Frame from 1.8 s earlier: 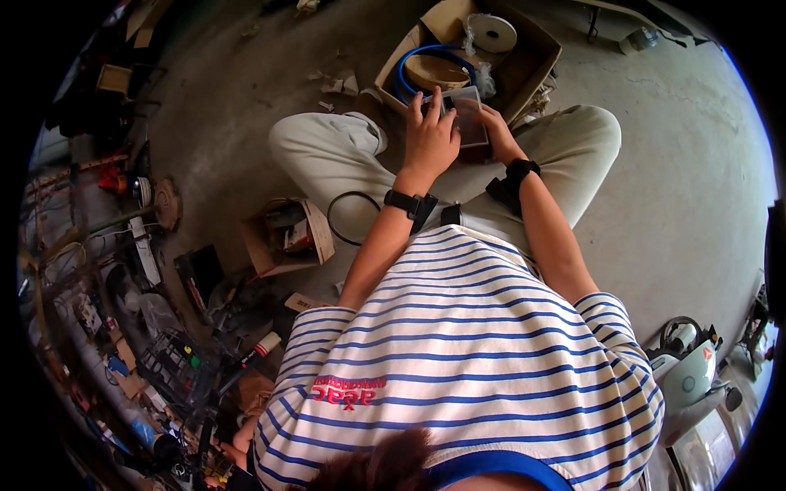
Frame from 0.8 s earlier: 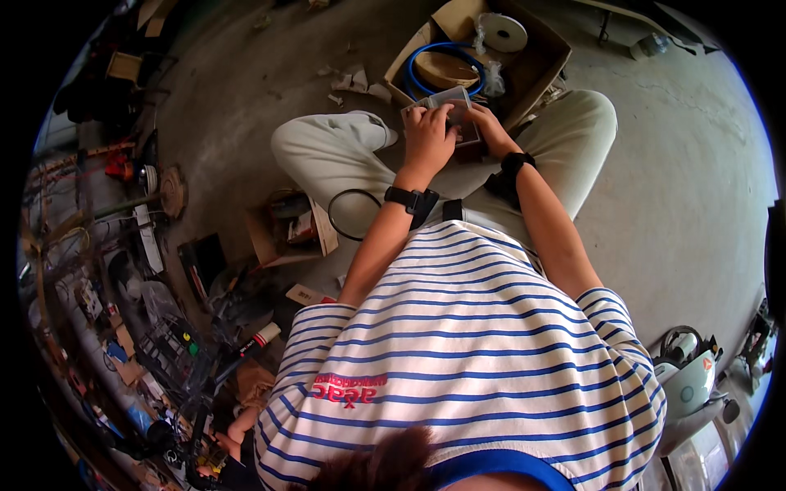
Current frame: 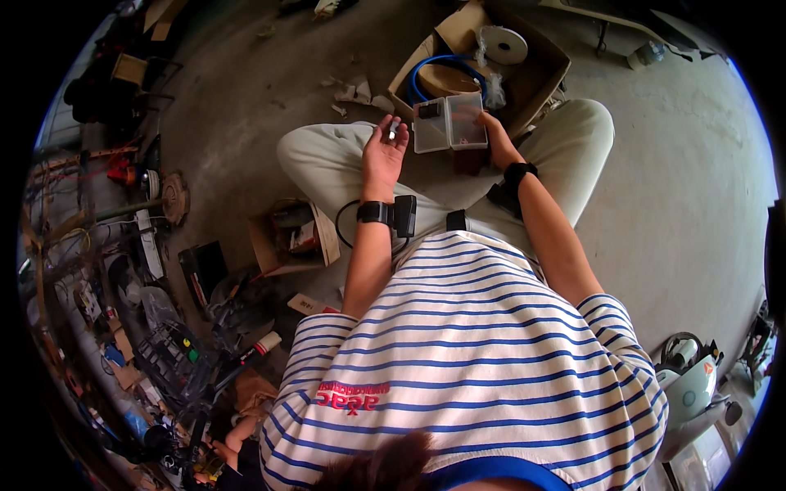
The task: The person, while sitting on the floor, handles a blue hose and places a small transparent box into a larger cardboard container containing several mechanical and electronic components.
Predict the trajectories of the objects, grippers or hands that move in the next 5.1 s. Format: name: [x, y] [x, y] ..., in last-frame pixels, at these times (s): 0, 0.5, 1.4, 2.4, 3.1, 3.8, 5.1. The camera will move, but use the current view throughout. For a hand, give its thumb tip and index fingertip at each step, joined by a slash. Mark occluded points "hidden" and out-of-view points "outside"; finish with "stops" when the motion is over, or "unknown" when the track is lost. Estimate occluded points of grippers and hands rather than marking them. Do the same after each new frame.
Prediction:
small transparent hinged plastic box: [450, 123] [453, 124] [453, 126] [455, 122] [455, 133] [451, 138] [447, 142]
small black and silver metal part: [393, 128] [416, 129] [418, 139] hidden [441, 145] [419, 129] [417, 134]
left hand: [381, 127]/[388, 117] [417, 133]/[404, 115] [431, 135]/[424, 122] [443, 137]/[445, 126] [450, 146]/[450, 140] [430, 128]/[426, 120] [426, 130]/[422, 128]
right hand: [478, 119]/[459, 110] [477, 119]/[461, 110] [480, 123]/[458, 112] [481, 122]/[466, 107] [471, 134]/[454, 118] [470, 134]/[452, 120] [464, 138]/[446, 128]

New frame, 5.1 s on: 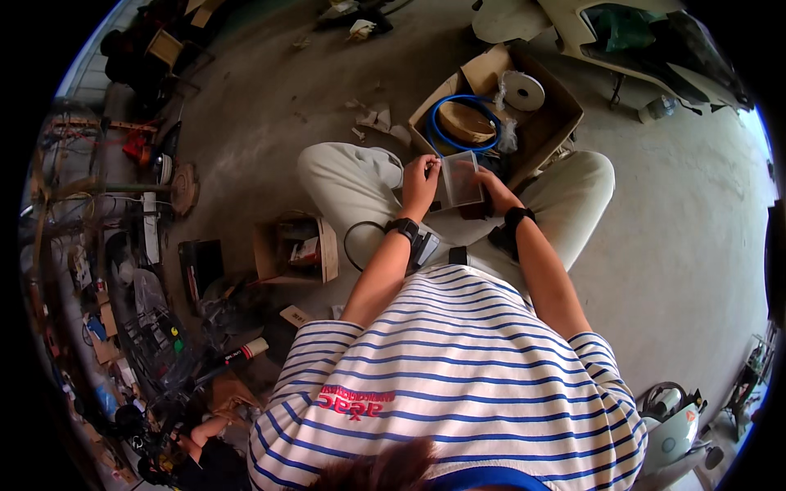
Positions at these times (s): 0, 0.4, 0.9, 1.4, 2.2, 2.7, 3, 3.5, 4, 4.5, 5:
dark red cloth: [476, 209] [476, 209] [476, 207] [475, 206] [472, 207] [475, 208] [475, 207] [476, 205] [492, 187] [481, 197] [476, 177]
small black and silver metal part: [430, 168] [430, 167] [428, 167] [430, 166] [431, 159] [430, 162] [431, 160] [431, 160] [427, 160] [442, 168] [448, 166]
left hand: [439, 165]/[436, 163] [436, 166]/[435, 156] [434, 162]/[429, 155] [437, 167]/[432, 161] [422, 157]/[422, 152] [437, 156]/[442, 164] [440, 160]/[438, 160] [443, 163]/[432, 158] [441, 161]/[426, 159] [454, 172]/[437, 160] [450, 171]/[441, 163]
right hand: [474, 177]/[458, 166] [471, 179]/[456, 168] [474, 177]/[458, 163] [475, 175]/[460, 161] [475, 176]/[456, 162] [477, 177]/[459, 162] [477, 176]/[460, 161] [479, 171]/[463, 159] [488, 155]/[494, 151] [460, 177]/[457, 162] [463, 174]/[463, 162]

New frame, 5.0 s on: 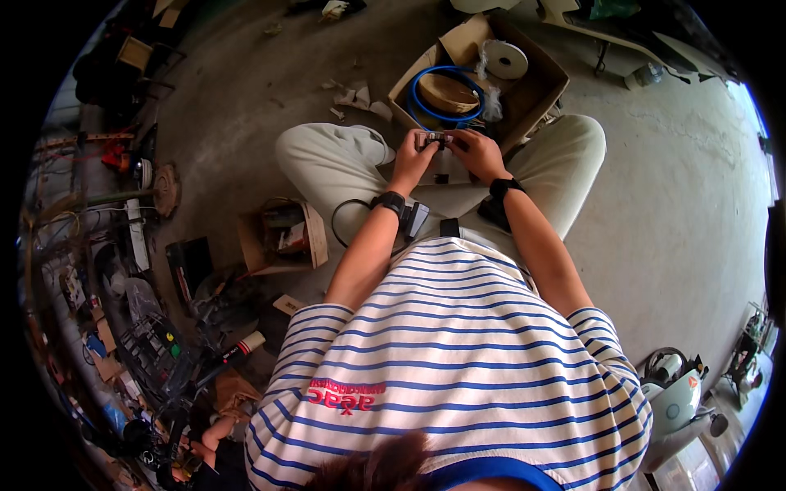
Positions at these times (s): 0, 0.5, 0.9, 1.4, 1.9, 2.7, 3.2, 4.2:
small transparent hinged plastic box: [442, 160] [440, 157] [443, 153] [443, 154] [440, 152] [460, 140] [465, 135] [469, 133]
dark red cloth: [463, 147] [458, 145] [448, 160] [448, 155] [452, 154] hidden hidden hidden
small black and silver metal part: [434, 139] [425, 141] [427, 137] [429, 139] [429, 138] [445, 132] [447, 129] [447, 126]
left hand: [435, 143]/[426, 135] [427, 139]/[420, 135] [428, 138]/[425, 140] [425, 139]/[426, 139] [423, 132]/[427, 139] [431, 135]/[437, 142] [429, 129]/[441, 128] [434, 125]/[440, 128]
right hand: [450, 145]/[448, 133] [449, 146]/[453, 135] [438, 166]/[439, 152] [440, 158]/[442, 146] [442, 154]/[442, 142] [444, 159]/[443, 150] [445, 151]/[445, 142] [449, 145]/[454, 140]

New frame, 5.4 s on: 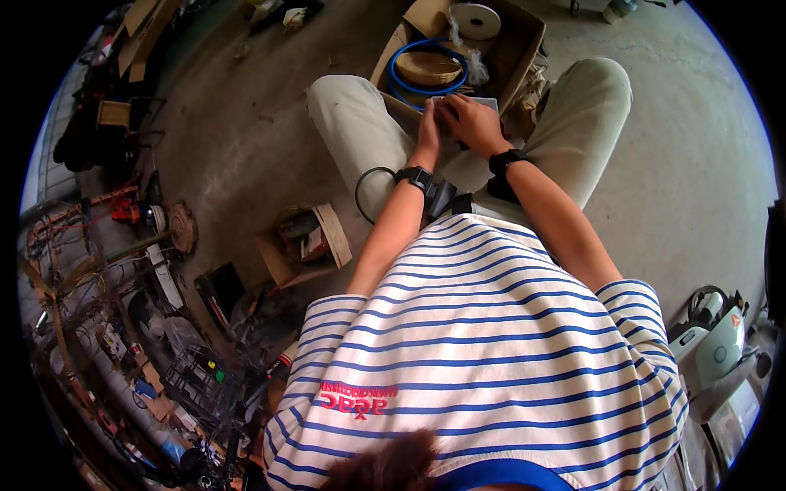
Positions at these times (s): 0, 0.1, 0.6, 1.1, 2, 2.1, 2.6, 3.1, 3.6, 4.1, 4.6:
small transparent hinged plastic box: [469, 107] [469, 108] [466, 104] [457, 101] [469, 109] [470, 110] [471, 114] [471, 113] [449, 115] [428, 106] [427, 117]
dark red cloth: hidden hidden hidden hidden [456, 114] [455, 115] [456, 117] [460, 112] [466, 106] [473, 118] [465, 134]
left hand: [428, 100]/[448, 100] [427, 102]/[446, 100] [423, 98]/[446, 99] [418, 98]/[433, 99] [431, 100]/[449, 103] [432, 100]/[449, 105] [435, 101]/[451, 109] [444, 104]/[454, 106] [423, 100]/[438, 103] [389, 108]/[406, 100] [387, 116]/[400, 114]
right hand: [443, 110]/[444, 105] [443, 114]/[442, 107] [444, 116]/[439, 106] [448, 122]/[439, 109] [448, 113]/[447, 100] [447, 113]/[446, 101] [448, 114]/[447, 103] [452, 110]/[452, 95] [458, 103]/[455, 87] [480, 90]/[479, 86] [458, 101]/[461, 114]

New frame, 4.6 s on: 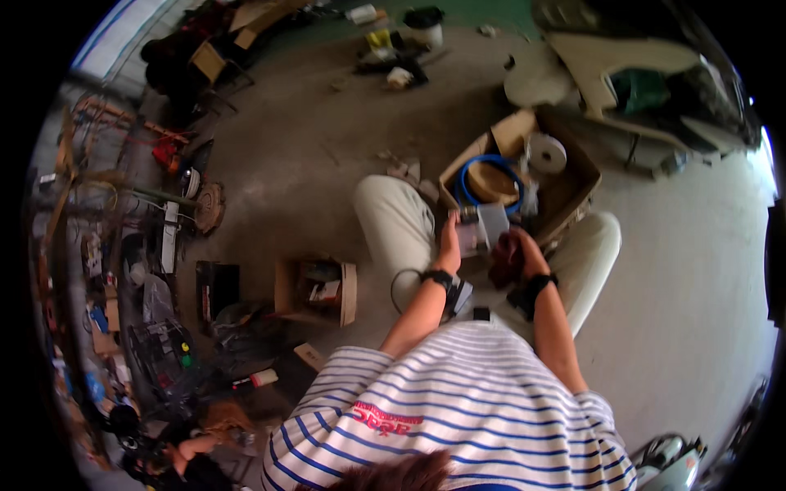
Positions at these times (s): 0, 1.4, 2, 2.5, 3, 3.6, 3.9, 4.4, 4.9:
small transparent hinged plastic box: [480, 230] [453, 225] [486, 223] [496, 215] [499, 209] [480, 226] [475, 238] [480, 227] [472, 227]
dark red cloth: [506, 258] [489, 262] [501, 259] [495, 252] [498, 252] [507, 264] [497, 274] [496, 264] [498, 262]
left hand: [449, 214]/[459, 216] [446, 216]/[453, 219] [478, 214]/[483, 215] [484, 217]/[490, 218] [485, 209]/[493, 209] [479, 220]/[479, 222] [477, 231]/[475, 237] [478, 223]/[480, 226] [476, 222]/[466, 229]
right hand: [512, 228]/[510, 241] [485, 243]/[468, 225] [514, 218]/[503, 227] [508, 217]/[494, 222] [519, 214]/[499, 219] [496, 226]/[491, 237] [476, 244]/[477, 248] [479, 236]/[476, 236] [482, 236]/[482, 237]

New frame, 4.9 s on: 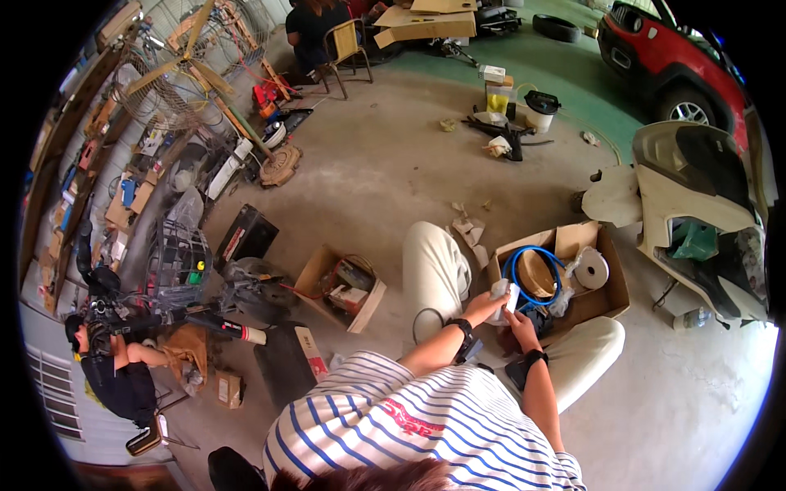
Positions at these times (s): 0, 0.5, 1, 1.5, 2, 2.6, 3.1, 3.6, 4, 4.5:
small transparent hinged plastic box: [502, 302] [507, 296] [506, 290] [503, 301] [497, 315] [494, 312] [495, 311] [508, 292] [512, 289] [507, 295]
left hand: [509, 298]/[496, 302] [495, 283]/[499, 288] [490, 274]/[501, 278] [485, 280]/[477, 272] [494, 298]/[489, 289] [494, 297]/[489, 290] [500, 305]/[495, 288] [476, 275]/[477, 270] [502, 286]/[500, 280] [506, 301]/[505, 289]
right hand: [508, 312]/[507, 314] [522, 310]/[516, 312] [527, 306]/[523, 305] [527, 310]/[524, 310] [518, 312]/[518, 308] [518, 311]/[518, 307] [520, 309]/[519, 305] [536, 304]/[535, 302] [529, 303]/[525, 298] [521, 303]/[510, 307]

